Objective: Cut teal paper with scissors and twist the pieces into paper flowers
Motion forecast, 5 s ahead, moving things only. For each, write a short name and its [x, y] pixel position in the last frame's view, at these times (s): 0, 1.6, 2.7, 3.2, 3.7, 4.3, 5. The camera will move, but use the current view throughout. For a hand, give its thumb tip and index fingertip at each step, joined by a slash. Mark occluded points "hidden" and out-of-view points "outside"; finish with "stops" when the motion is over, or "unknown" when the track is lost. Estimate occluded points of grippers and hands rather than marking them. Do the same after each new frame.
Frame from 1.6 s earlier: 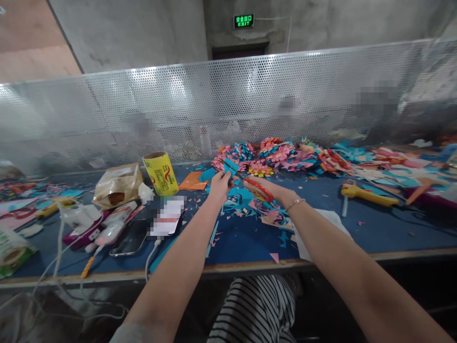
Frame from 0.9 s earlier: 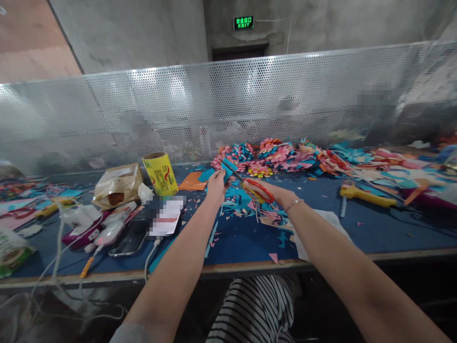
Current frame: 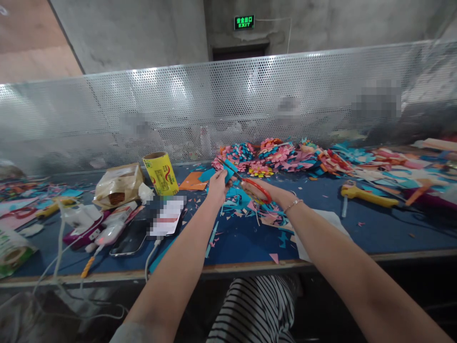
teal paper piece: [230, 169] [237, 177] [240, 178] stops
red-handled scissors: [250, 185] [261, 197] stops
left hand: [229, 168]/[228, 174] [238, 176]/[236, 176] [241, 184]/[241, 177] [242, 185]/[240, 179] [238, 180]/[238, 181] [244, 182]/[238, 180] [244, 182]/[237, 181]

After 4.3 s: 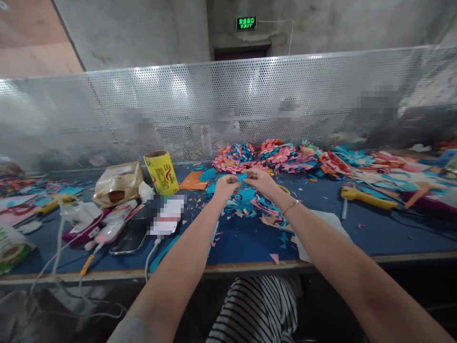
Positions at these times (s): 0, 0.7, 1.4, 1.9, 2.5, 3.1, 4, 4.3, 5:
left hand: [245, 183]/[239, 180] [245, 182]/[238, 181] [242, 178]/[239, 178] [237, 173]/[233, 175] [248, 183]/[241, 183] [249, 185]/[241, 187] [241, 178]/[237, 178] stops

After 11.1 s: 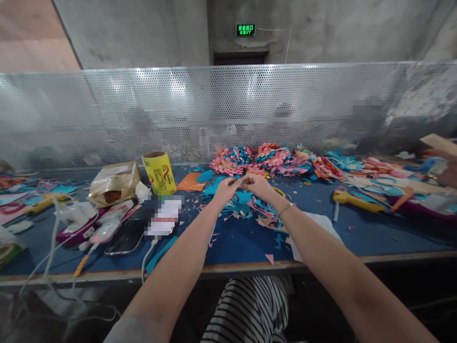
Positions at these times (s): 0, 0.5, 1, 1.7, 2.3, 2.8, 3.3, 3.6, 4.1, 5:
left hand: [244, 181]/[239, 186] [240, 185]/[236, 182] [238, 183]/[235, 180] [239, 182]/[236, 180] [233, 183]/[235, 179] [237, 179]/[236, 180] [240, 180]/[234, 180] stops

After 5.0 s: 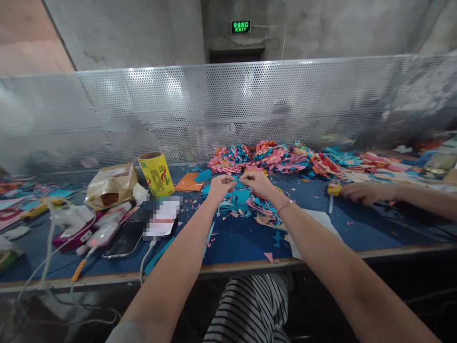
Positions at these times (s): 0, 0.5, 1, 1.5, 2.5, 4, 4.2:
teal paper piece: [236, 179] [237, 178] [235, 178] [232, 178] [228, 178] [227, 173] [227, 173]
red-handled scissors: [258, 198] [258, 198] [258, 198] [258, 198] [261, 194] hidden [245, 187]
left hand: [240, 181]/[235, 181] [236, 179]/[235, 181] [234, 179]/[235, 179] [228, 175]/[229, 178] [227, 177]/[222, 179] [227, 167]/[223, 176] [227, 167]/[222, 175]
right hand: [239, 180]/[240, 183] [241, 179]/[240, 180] [241, 178]/[239, 180] [239, 177]/[236, 177] [262, 193]/[266, 192] unknown

